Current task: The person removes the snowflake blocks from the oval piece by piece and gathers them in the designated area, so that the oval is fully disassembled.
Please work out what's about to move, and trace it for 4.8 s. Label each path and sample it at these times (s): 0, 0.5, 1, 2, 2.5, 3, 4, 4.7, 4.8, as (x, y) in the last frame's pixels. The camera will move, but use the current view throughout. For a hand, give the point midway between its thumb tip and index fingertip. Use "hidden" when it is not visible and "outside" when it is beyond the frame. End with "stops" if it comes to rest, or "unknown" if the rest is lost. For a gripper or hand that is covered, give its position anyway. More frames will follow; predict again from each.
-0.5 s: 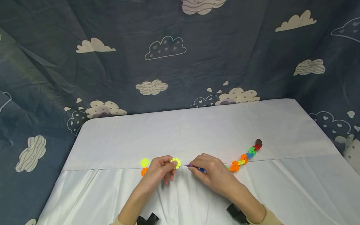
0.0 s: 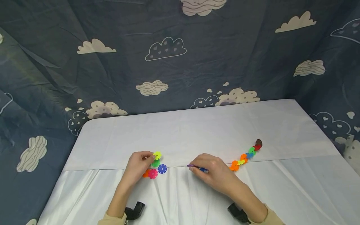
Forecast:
chain of interlocked colorful snowflake blocks: (235, 166) (235, 166) (234, 166) (232, 167) (230, 164) (232, 168) (236, 175) (238, 178) (238, 178)
purple snowflake block: (191, 166) (191, 167) (190, 167) (189, 171) (187, 170) (186, 173) (184, 172) (178, 163) (177, 161)
left hand: (161, 157) (158, 157) (175, 159) (194, 172) (188, 171) (190, 172) (188, 171) (184, 164) (183, 162)
right hand: (195, 168) (195, 169) (194, 169) (192, 173) (195, 172) (195, 175) (195, 176) (195, 172) (195, 171)

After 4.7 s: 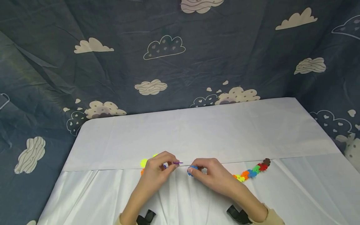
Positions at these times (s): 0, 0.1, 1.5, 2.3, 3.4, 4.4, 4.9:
chain of interlocked colorful snowflake blocks: (238, 178) (238, 178) (237, 175) (236, 175) (231, 170) stops
purple snowflake block: (177, 163) (176, 161) (142, 160) stops
light blue snowflake block: (192, 169) (192, 169) (192, 169) (189, 169) (183, 166) stops
left hand: (184, 164) (183, 162) (147, 154) (190, 167) (189, 167) (188, 171) (189, 170)

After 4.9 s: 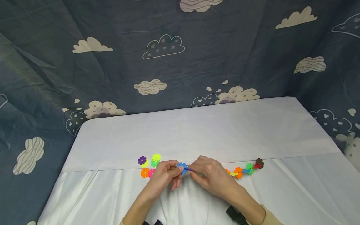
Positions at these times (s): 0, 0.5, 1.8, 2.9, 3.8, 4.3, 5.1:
chain of interlocked colorful snowflake blocks: (231, 173) (231, 172) (239, 170) (235, 170) (232, 167) (232, 169) (233, 170)
light blue snowflake block: (182, 167) (182, 166) (163, 159) stops
left hand: (189, 170) (189, 168) (166, 159) (192, 170) (191, 170) stops

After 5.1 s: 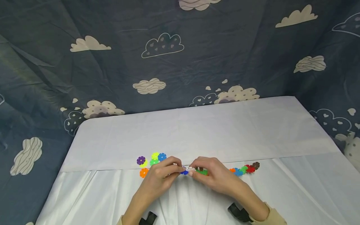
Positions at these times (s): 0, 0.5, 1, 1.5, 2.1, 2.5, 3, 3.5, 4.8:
dark blue snowflake block: (184, 173) (184, 172) (184, 171) (184, 170) (183, 169) (177, 164) (167, 161) hidden hidden
white snowflake block: (191, 169) (191, 169) (190, 169) (190, 168) (191, 168) (192, 165) (193, 166) (191, 169) (182, 168)
green snowflake block: (201, 172) (201, 172) (201, 172) (200, 172) hidden hidden hidden hidden (191, 169)
left hand: (188, 170) (188, 170) (187, 170) (187, 169) (187, 169) (184, 164) (171, 160) (178, 163) (188, 170)

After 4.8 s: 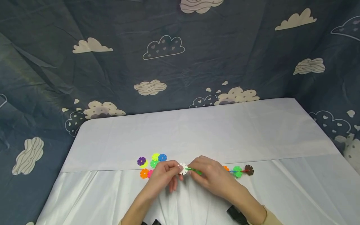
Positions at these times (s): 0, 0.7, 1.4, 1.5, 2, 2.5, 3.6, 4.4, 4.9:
chain of interlocked colorful snowflake blocks: (227, 169) (230, 174) (228, 174) (230, 173) (237, 173) (237, 173) (236, 173) (232, 175) (203, 173)
white snowflake block: (183, 169) (183, 169) (177, 174) (174, 169) (168, 160) (155, 161) (145, 160) stops
green snowflake block: (191, 169) (191, 171) (189, 175) (190, 171) (192, 166) (193, 166) (192, 166) (188, 171) (183, 171)
left hand: (189, 170) (190, 170) (182, 175) (179, 172) (172, 161) (160, 157) (178, 161) (192, 172) (188, 173)

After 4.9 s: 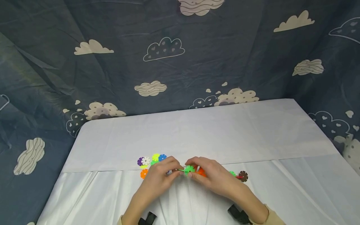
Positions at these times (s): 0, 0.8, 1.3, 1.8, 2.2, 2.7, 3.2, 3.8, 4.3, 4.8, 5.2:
green snowflake block: (183, 171) (185, 174) (183, 175) (181, 173) (177, 167) (155, 156) (146, 159) stops
left hand: (188, 173) (189, 173) (186, 174) (184, 172) (183, 168) (161, 157) (152, 157) (187, 169) (191, 175) (188, 171) (190, 172)

